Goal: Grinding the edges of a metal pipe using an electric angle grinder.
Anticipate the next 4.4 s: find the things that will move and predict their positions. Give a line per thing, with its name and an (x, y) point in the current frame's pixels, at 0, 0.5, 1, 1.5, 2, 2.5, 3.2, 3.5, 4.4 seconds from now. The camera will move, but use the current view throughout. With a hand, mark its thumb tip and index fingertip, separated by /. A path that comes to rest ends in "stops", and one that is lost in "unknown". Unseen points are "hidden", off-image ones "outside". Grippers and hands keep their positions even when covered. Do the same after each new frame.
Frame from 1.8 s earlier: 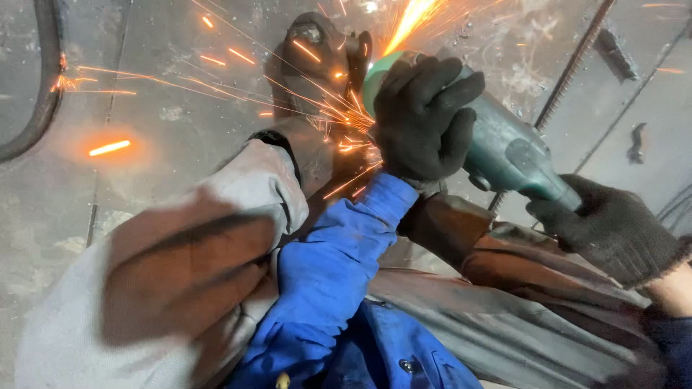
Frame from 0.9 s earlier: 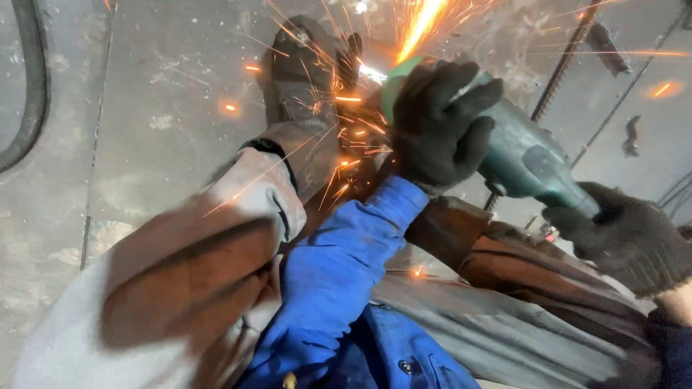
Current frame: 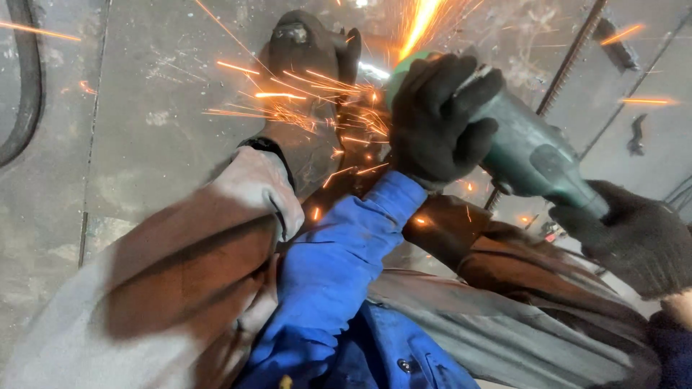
right hand: (565, 230)/(575, 192) (559, 231)/(578, 198) (599, 200)/(577, 190) (563, 232)/(571, 201) (558, 225)/(569, 203) (556, 217)/(568, 196) (562, 222)/(577, 209) (549, 215)/(559, 196) (558, 222)/(573, 204)

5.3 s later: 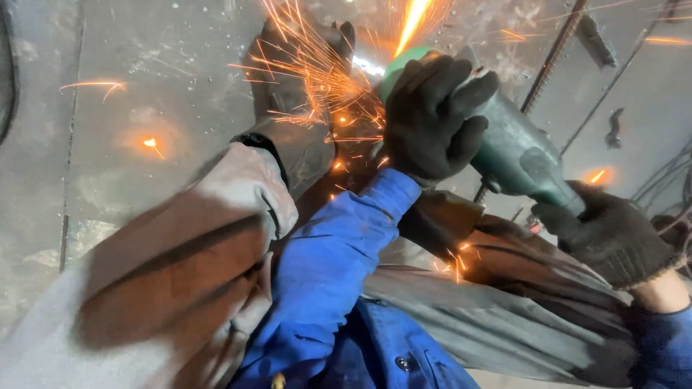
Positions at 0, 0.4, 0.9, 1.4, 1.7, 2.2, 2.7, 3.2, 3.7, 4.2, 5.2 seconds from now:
left hand: (488, 116)/(493, 78) (488, 114)/(493, 74) (491, 108)/(496, 69) (493, 110)/(494, 72) (487, 111)/(494, 71) (484, 109)/(491, 73) (487, 113)/(492, 80) (495, 111)/(498, 76) (499, 111)/(504, 77) (504, 114)/(508, 80) (506, 108)/(515, 74)
right hand: (550, 225)/(562, 197) (544, 228)/(549, 192) (534, 213)/(544, 196) (539, 214)/(537, 205) (534, 219)/(540, 192) (529, 221)/(532, 198) (535, 224)/(536, 196) (531, 212)/(534, 217) (531, 212)/(534, 220) (528, 214)/(523, 216) (530, 211)/(523, 215)

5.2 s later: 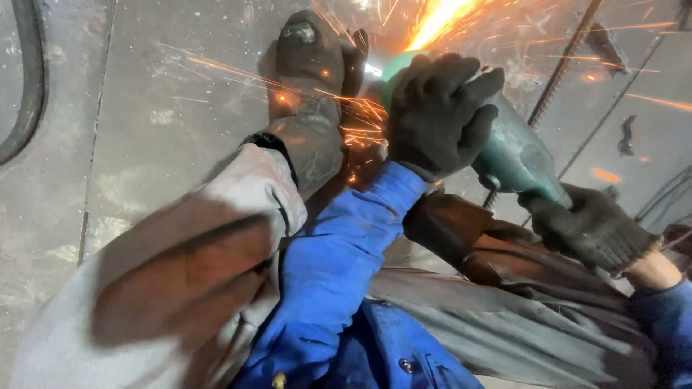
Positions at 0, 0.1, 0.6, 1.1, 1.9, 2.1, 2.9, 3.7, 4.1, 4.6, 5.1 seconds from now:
green angle grinder: (506, 136) (496, 127) (498, 127) (497, 133) (507, 134) (524, 143) (514, 132) stops
left hand: (493, 104)/(496, 70) (484, 98)/(483, 61) (489, 98)/(488, 62) (488, 107)/(488, 70) (489, 111)/(492, 74) (507, 118)/(509, 84) (494, 108)/(484, 63) (491, 110)/(483, 69) (490, 111)/(481, 68) (492, 111)/(486, 69) (493, 107)/(487, 64)
right hand: (535, 207)/(530, 212) (540, 209)/(527, 198) (528, 202)/(522, 202) (526, 201)/(532, 208) (555, 214)/(547, 204) (559, 220)/(573, 220) (553, 210)/(574, 201) (554, 222)/(557, 189) (556, 221)/(554, 193) (545, 215)/(556, 198) (550, 221)/(551, 198)

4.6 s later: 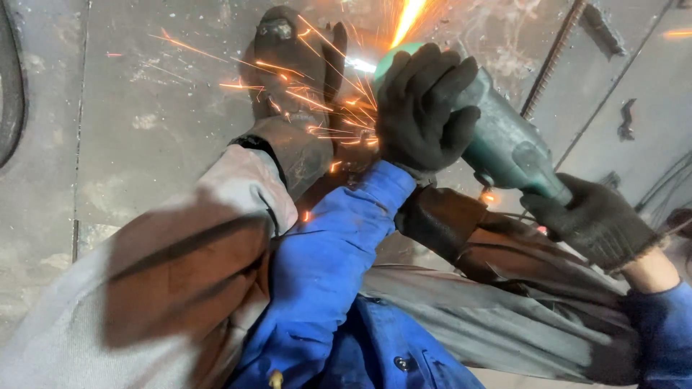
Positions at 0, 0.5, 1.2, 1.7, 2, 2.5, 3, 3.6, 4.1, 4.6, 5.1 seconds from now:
left hand: (480, 107)/(473, 64) (481, 103)/(474, 58) (476, 100)/(466, 57) (481, 90)/(469, 46) (497, 98)/(492, 54) (486, 92)/(481, 49) (487, 107)/(480, 60) (486, 108)/(479, 65) (485, 104)/(477, 64) (476, 103)/(474, 62) (474, 101)/(471, 63)
right hand: (531, 211)/(542, 194) (536, 218)/(537, 194) (525, 207)/(534, 208) (526, 200)/(530, 197) (527, 205)/(535, 224) (529, 200)/(525, 200) (527, 205)/(528, 200) (531, 204)/(532, 197) (526, 202)/(534, 205) (522, 198)/(529, 201) (514, 200)/(516, 193)

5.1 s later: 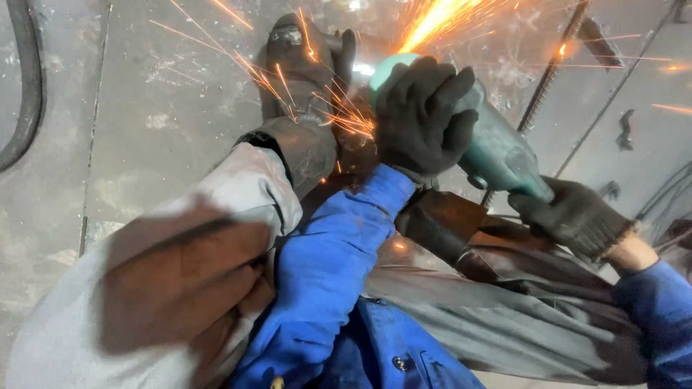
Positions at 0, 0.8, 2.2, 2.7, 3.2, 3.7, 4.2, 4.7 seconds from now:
green angle grinder: (487, 135) (513, 138) (513, 142) (518, 138) (513, 138) stops
left hand: (475, 107)/(471, 70) (500, 110)/(494, 66) (487, 116)/(477, 76) (486, 121)/(472, 76) (474, 125)/(462, 79) stops
right hand: (516, 204)/(518, 198) (545, 214)/(545, 207) (552, 210)/(572, 205) (571, 210)/(597, 199) (569, 216)/(596, 179) (575, 218)/(591, 182) (554, 208)/(573, 191) (558, 215)/(577, 189)

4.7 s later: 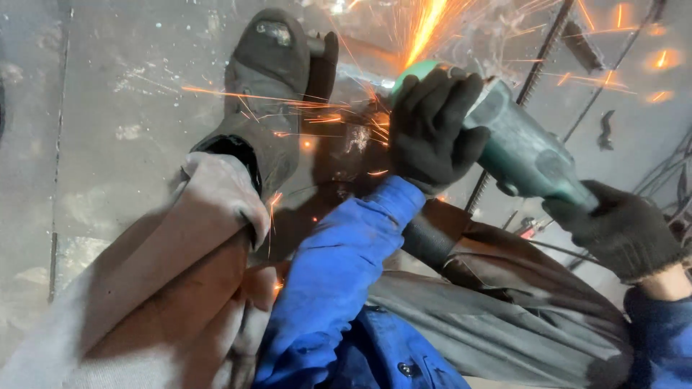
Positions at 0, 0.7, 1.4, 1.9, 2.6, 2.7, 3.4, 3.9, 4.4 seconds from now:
green angle grinder: (516, 140) (500, 137) (500, 136) (506, 142) (501, 132) (501, 130) (517, 143) (509, 136) (498, 124)
left hand: (489, 127)/(475, 78) (478, 122)/(464, 74) (486, 117)/(472, 70) (495, 120)/(479, 71) (486, 111)/(470, 64) (483, 108)/(468, 63) (504, 116)/(491, 71) (501, 109)/(490, 60) (485, 96)/(470, 50)
right hand: (559, 221)/(575, 195) (536, 208)/(554, 193) (527, 205)/(540, 212) (535, 215)/(540, 210) (530, 201)/(539, 195) (535, 209)/(533, 188) (540, 211)/(546, 217) (535, 204)/(526, 205) (520, 187)/(523, 200)

